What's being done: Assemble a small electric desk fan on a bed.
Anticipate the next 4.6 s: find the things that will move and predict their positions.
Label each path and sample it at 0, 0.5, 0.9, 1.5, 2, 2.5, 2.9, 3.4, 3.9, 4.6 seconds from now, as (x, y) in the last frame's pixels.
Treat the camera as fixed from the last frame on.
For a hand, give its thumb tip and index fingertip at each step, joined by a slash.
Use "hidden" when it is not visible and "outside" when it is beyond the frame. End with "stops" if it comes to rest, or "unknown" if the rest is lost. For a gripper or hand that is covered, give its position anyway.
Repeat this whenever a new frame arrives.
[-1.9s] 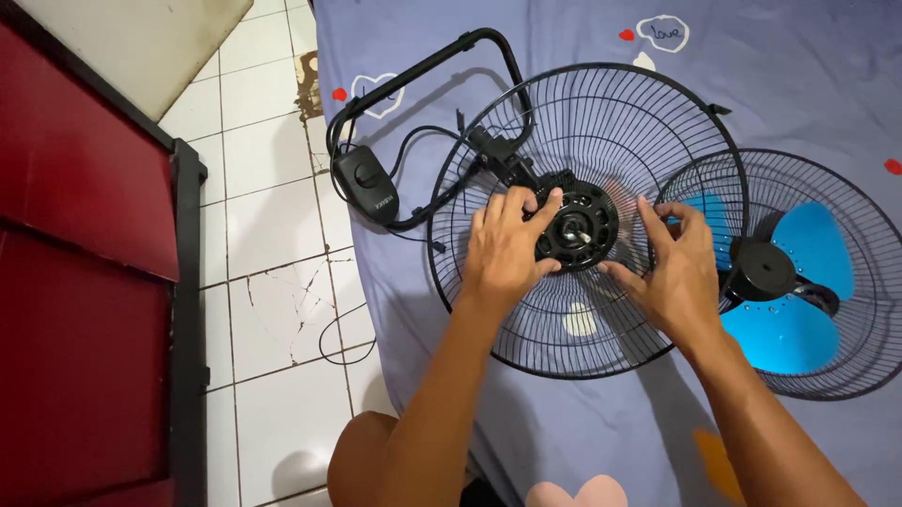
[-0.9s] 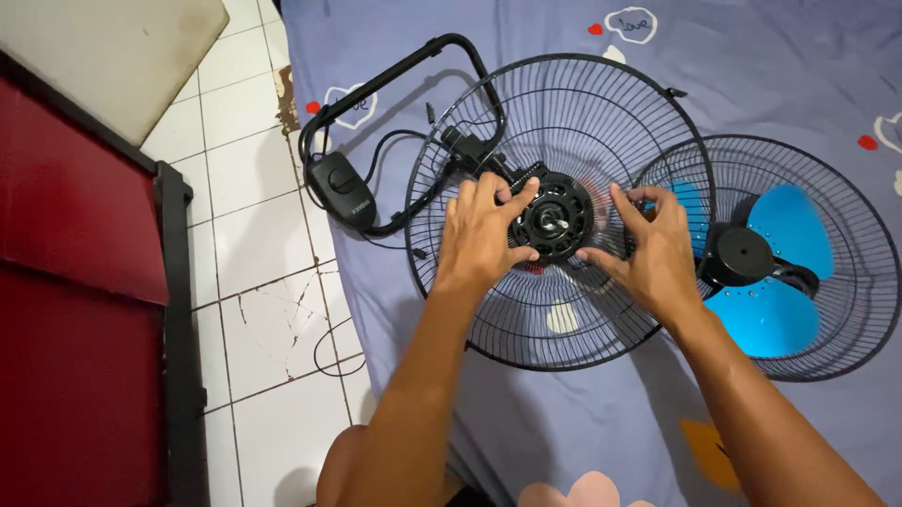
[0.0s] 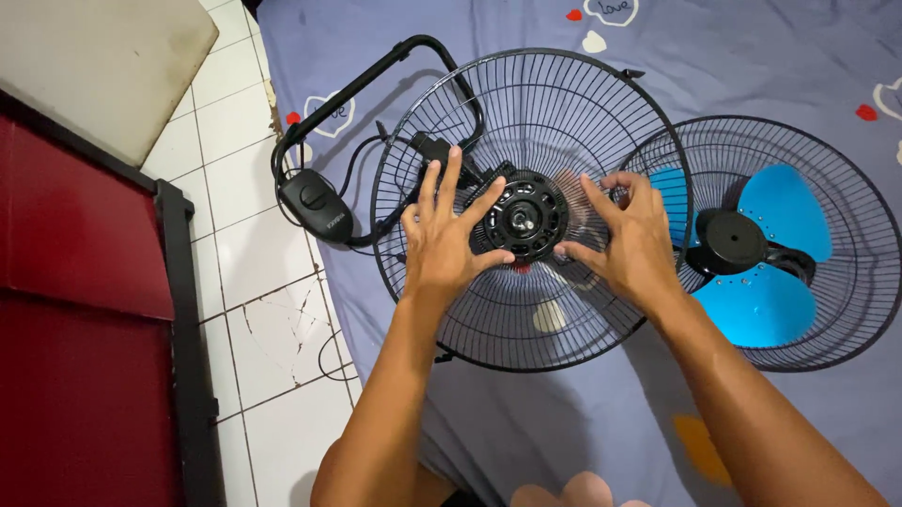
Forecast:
left hand: (508, 267)/(503, 185) (511, 249)/(509, 167) (506, 256)/(509, 172) (505, 265)/(507, 180) (504, 268)/(499, 185) (504, 264)/(490, 183) (493, 269)/(492, 183) (499, 256)/(505, 170) stops
right hand: (559, 253)/(582, 182) (566, 237)/(587, 166) (561, 244)/(588, 174) (558, 251)/(584, 178) (642, 186)/(703, 142) (657, 169)/(652, 169) (665, 191)/(662, 190) (660, 187)/(658, 191) (658, 191)/(657, 199) (531, 247)/(548, 184)

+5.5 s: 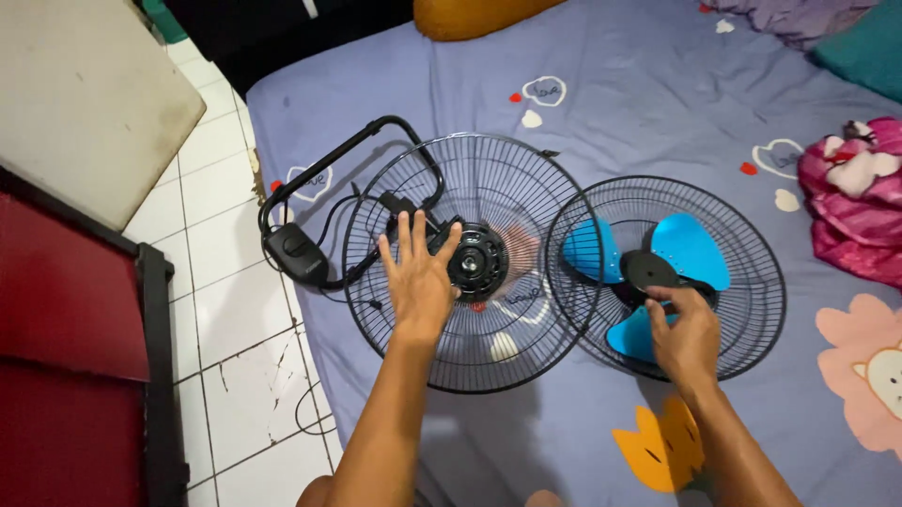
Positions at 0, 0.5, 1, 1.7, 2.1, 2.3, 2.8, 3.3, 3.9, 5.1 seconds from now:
black plastic locking ring: (703, 294) (703, 294) (695, 285) (704, 282) (686, 271) (654, 266) (643, 287) (641, 302) (601, 282) (482, 278)
small black blade cap nut: hidden hidden hidden (702, 272) (683, 260) (651, 250) (654, 252) (631, 311) hidden (598, 317)
right hand: (650, 299)/(654, 289) (715, 288)/(711, 294) (690, 290)/(698, 299) (708, 287)/(719, 282) (690, 276)/(700, 272) (658, 267)/(665, 264) (661, 268)/(650, 267) (656, 301)/(659, 307) (615, 267)/(605, 257) (523, 286)/(538, 244)

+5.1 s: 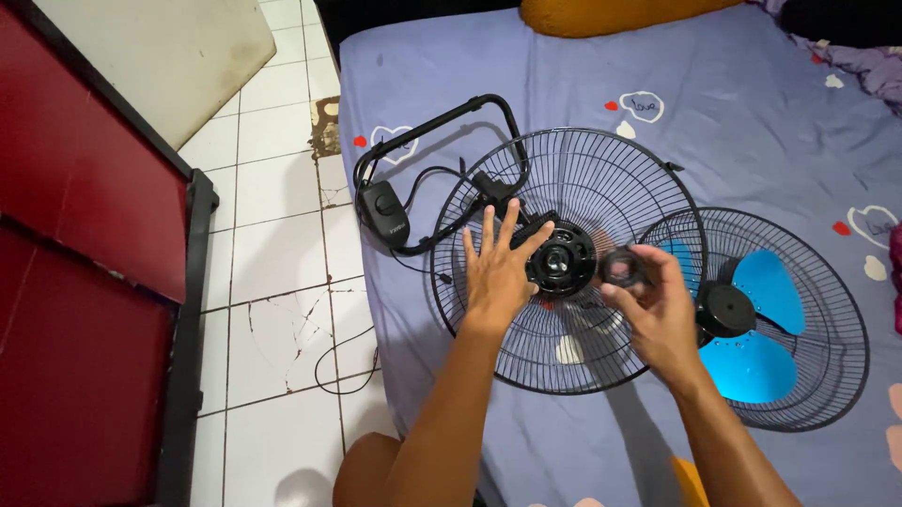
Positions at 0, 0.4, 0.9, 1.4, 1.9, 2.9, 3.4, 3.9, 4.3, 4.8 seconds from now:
black plastic locking ring: (622, 269) (612, 262) (562, 268) (559, 267) (555, 268) (557, 268) (556, 270) (554, 270) (555, 272) (552, 277)
right hand: (611, 288)/(634, 250) (605, 281)/(630, 247) (560, 285)/(570, 247) (554, 286)/(563, 244) (557, 287)/(557, 245) (550, 293)/(572, 236) (559, 308)/(593, 298) (555, 311)/(576, 260) (560, 304)/(590, 294) (544, 293)/(573, 243)

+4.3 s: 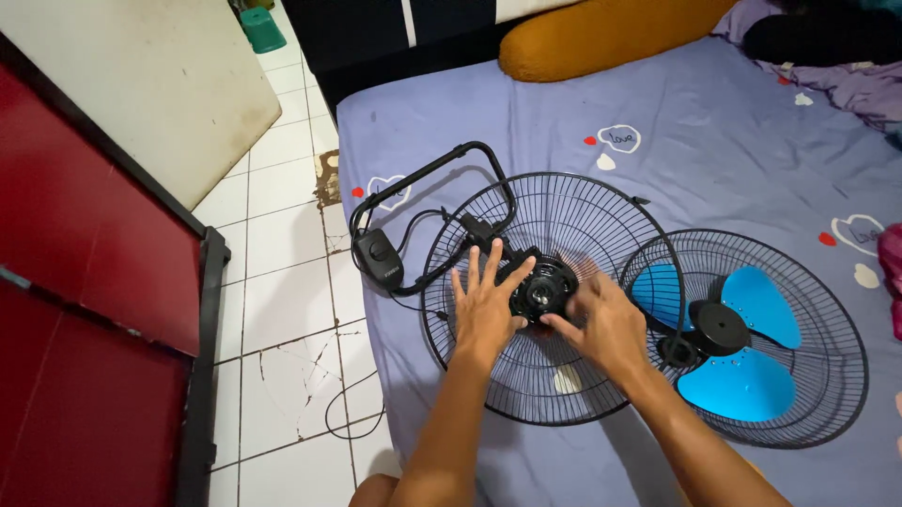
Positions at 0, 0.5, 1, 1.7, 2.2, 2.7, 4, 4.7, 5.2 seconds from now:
left hand: (523, 324)/(533, 260) (528, 322)/(534, 260) (526, 327)/(534, 262) (528, 326)/(536, 262) (528, 321)/(534, 259) (527, 325)/(534, 259) (524, 326)/(531, 255) (523, 333)/(515, 266) (446, 311)/(455, 322)
right hand: (550, 327)/(579, 315) (531, 317)/(555, 267) (540, 319)/(544, 276) (534, 315)/(564, 285) (530, 315)/(559, 276) (533, 311)/(553, 270) (539, 316)/(541, 273) (541, 313)/(542, 269) (544, 312)/(538, 276)

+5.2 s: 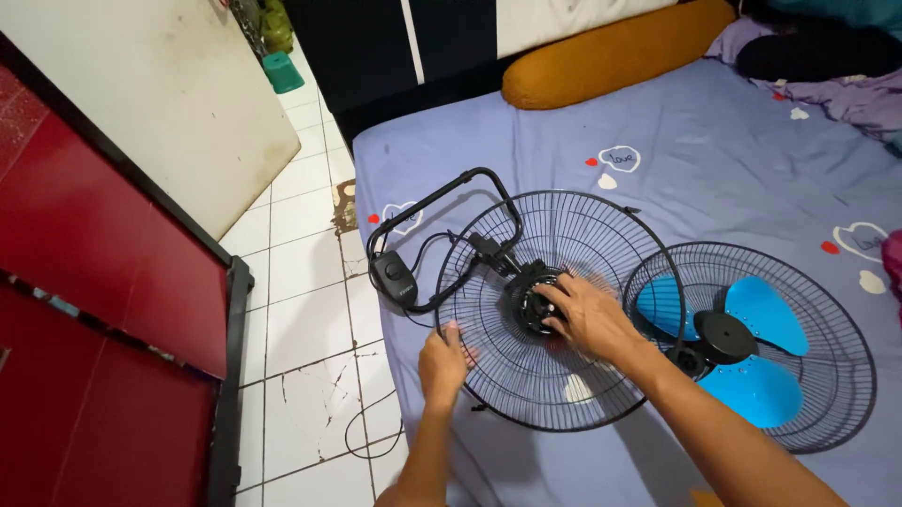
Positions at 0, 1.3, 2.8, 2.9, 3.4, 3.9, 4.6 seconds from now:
black wire rear fan guard with clips: (560, 310) (568, 333) (567, 333) (568, 332) (564, 335) (564, 337) (548, 336)
black fan motor with tubular stand: (488, 252) (514, 257) (517, 258) (518, 258) (513, 256) (514, 260) (496, 258)
black plastic locking ring: (543, 306) (568, 322) (560, 322) (561, 322) (560, 325) (558, 324) (549, 329)
left hand: (455, 324)/(464, 336) (505, 293)/(483, 240) (482, 307)/(468, 250) (483, 307)/(468, 249) (472, 311)/(462, 252) (473, 311)/(467, 252) (468, 310)/(428, 263)
right hand: (547, 323)/(540, 288) (556, 336)/(563, 306) (544, 338)/(555, 313) (543, 332)/(560, 312) (542, 330)/(567, 311) (540, 326)/(565, 314) (729, 348)/(747, 334)

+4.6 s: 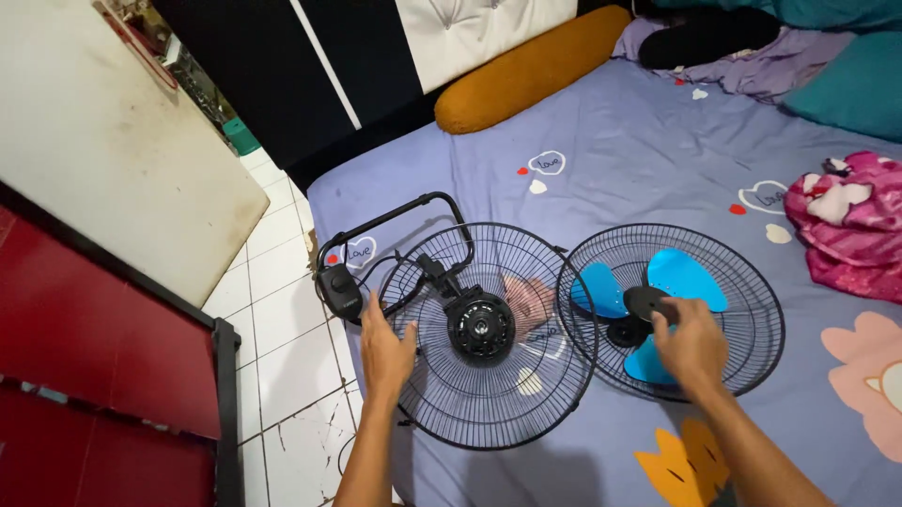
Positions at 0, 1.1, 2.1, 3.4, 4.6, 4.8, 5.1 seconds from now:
black wire rear fan guard with clips: (489, 335) (493, 329) (494, 329) (478, 335) (498, 322) (510, 336) (529, 343)
black fan motor with tubular stand: (434, 273) (440, 271) (431, 267) (423, 277) (434, 275) (449, 274) (472, 271)
black plastic locking ring: (482, 328) (482, 328) (482, 328) (482, 328) (492, 318) (507, 327) (524, 332)
blue three-blade fan propeller: (647, 304) (716, 292) (537, 300) (589, 297) (596, 268) (622, 290) (644, 304)
left hand: (414, 325)/(369, 288) (415, 336)/(375, 300) (446, 357)/(395, 316) (423, 349)/(388, 326) (406, 353)/(424, 353) (407, 343)/(426, 350) (437, 327)/(434, 334)
right hand: (652, 316)/(664, 301) (693, 324)/(754, 289) (531, 341)/(573, 272) (637, 297)/(573, 299) (641, 266)/(588, 264) (671, 288)/(610, 281) (691, 307)/(643, 286)

